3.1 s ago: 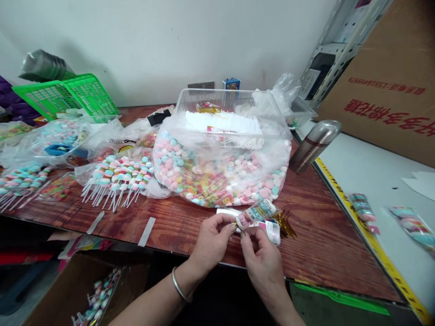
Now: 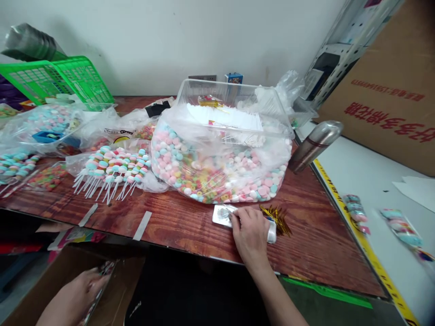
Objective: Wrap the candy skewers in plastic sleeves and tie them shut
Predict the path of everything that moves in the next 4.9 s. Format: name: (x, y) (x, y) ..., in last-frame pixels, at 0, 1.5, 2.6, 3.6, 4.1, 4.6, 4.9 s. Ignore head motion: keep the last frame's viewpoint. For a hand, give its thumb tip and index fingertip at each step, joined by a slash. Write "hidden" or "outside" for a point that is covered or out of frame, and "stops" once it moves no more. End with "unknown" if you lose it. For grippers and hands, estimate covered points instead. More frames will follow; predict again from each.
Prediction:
printed clear plastic sleeve: hidden (226, 217) (213, 216) (206, 213) (203, 214) (203, 216) (197, 213)
left hand: (120, 268)/(118, 274) (205, 205)/(205, 208) (197, 207)/(195, 215) (195, 205)/(191, 211) (202, 206)/(198, 208) (200, 205)/(197, 214) (192, 202)/(189, 209)
right hand: (233, 214)/(233, 216) (241, 217)/(237, 210) (242, 219)/(232, 225) (223, 220)/(221, 215) (216, 221)/(212, 221) (209, 225)/(211, 218) (206, 226)/(207, 213)

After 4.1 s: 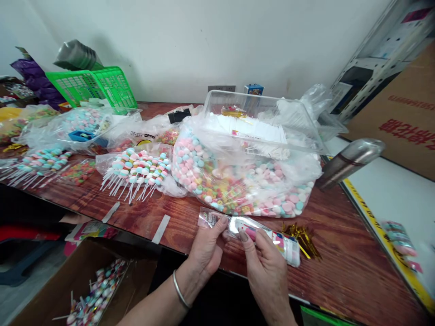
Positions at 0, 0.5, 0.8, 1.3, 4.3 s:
printed clear plastic sleeve: (228, 225) (227, 228) (221, 224) (141, 209) (213, 216)
left hand: (227, 217)/(221, 218) (223, 216)/(219, 224) (214, 211)/(211, 218) (135, 199)/(134, 205) (220, 204)/(221, 207)
right hand: (242, 235)/(237, 234) (235, 238)/(237, 230) (234, 239)/(235, 225) (174, 202)/(172, 196) (257, 289)/(255, 305)

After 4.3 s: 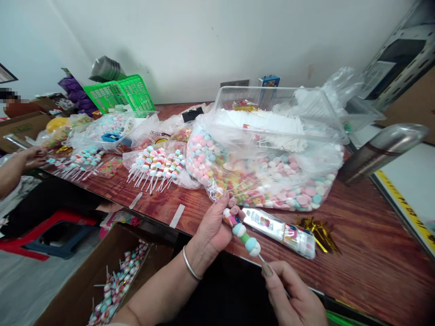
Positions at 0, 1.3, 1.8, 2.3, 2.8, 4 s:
printed clear plastic sleeve: (223, 203) (233, 210) (235, 211) (231, 205) (233, 204) (233, 201)
marshmallow candy skewer: (245, 237) (243, 227) (242, 225) (239, 222) (239, 221) (240, 218)
left hand: (230, 191)/(230, 195) (244, 202)/(245, 203) (240, 201)/(246, 206) (239, 196)/(240, 202) (241, 193)/(241, 200) (242, 196)/(246, 202)
right hand: (263, 267)/(263, 284) (255, 250)/(248, 258) (253, 244)/(245, 254) (252, 247)/(243, 254) (249, 247)/(247, 259) (257, 247)/(251, 263)

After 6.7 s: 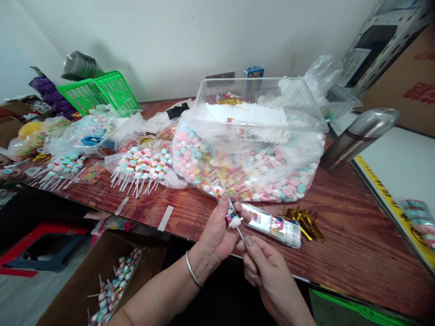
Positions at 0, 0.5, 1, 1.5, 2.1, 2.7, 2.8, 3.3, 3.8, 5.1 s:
printed clear plastic sleeve: (222, 196) (221, 201) (223, 204) (218, 199) (225, 201) (229, 207) (227, 205) (231, 202) (226, 197) (235, 198)
marshmallow candy skewer: (228, 210) (228, 212) (229, 214) (226, 209) (230, 208) (231, 209) (229, 208) (232, 205) (227, 200) (237, 201)
left hand: (229, 194)/(236, 199) (225, 191)/(230, 198) (217, 191)/(229, 199) (230, 196)/(236, 199) (234, 198)/(244, 204) (234, 200)/(242, 208) (232, 201)/(242, 204) (249, 211)/(256, 216) (247, 215)/(255, 206) (249, 220)/(252, 218)
right hand: (244, 236)/(237, 248) (245, 244)/(243, 242) (247, 244)/(245, 249) (248, 233)/(245, 244) (247, 237)/(244, 237) (251, 235)/(245, 245) (250, 234)/(246, 248) (246, 232)/(243, 233) (243, 235)/(246, 215) (247, 229)/(243, 230)

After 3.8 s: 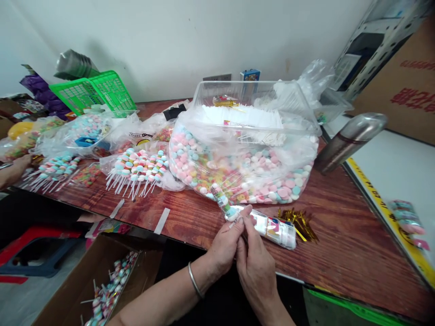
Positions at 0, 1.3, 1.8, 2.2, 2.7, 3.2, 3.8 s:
printed clear plastic sleeve: (222, 200) (232, 201) (237, 204) (242, 208) (265, 213) (262, 208) (249, 199)
marshmallow candy skewer: (224, 203) (233, 204) (237, 206) (242, 209) (263, 213) (260, 208) (248, 201)
gold twist tie: hidden hidden hidden (300, 233) (287, 222) (245, 210) (240, 215)
left hand: (244, 218)/(251, 209) (245, 223)/(248, 220) (246, 223)/(247, 223) (247, 222)/(247, 225) (243, 215)/(249, 216) (239, 217)/(248, 210) (242, 210)/(245, 213)
right hand: (239, 237)/(243, 217) (243, 232)/(239, 232) (291, 242)/(284, 239) (311, 228)/(305, 228) (293, 230)/(288, 233) (247, 218)/(245, 225) (247, 215)/(241, 218)

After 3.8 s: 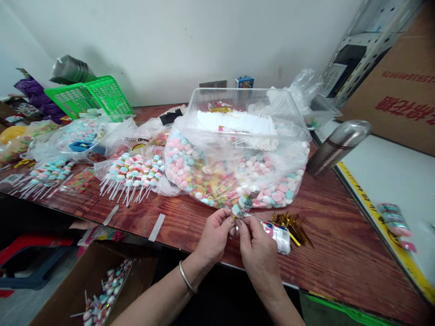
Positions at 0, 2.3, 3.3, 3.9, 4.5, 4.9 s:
printed clear plastic sleeve: hidden hidden (239, 220) (239, 222) (230, 220) (225, 222)
left hand: (237, 216)/(240, 218) (157, 257)/(154, 258) (240, 227)/(237, 221) (228, 214)/(229, 221) (205, 210)/(209, 208) (219, 215)/(219, 215)
right hand: (241, 221)/(236, 224) (242, 219)/(243, 224) (249, 215)/(246, 219) (242, 228)/(251, 212) (239, 221)/(239, 216) (230, 226)/(231, 224)

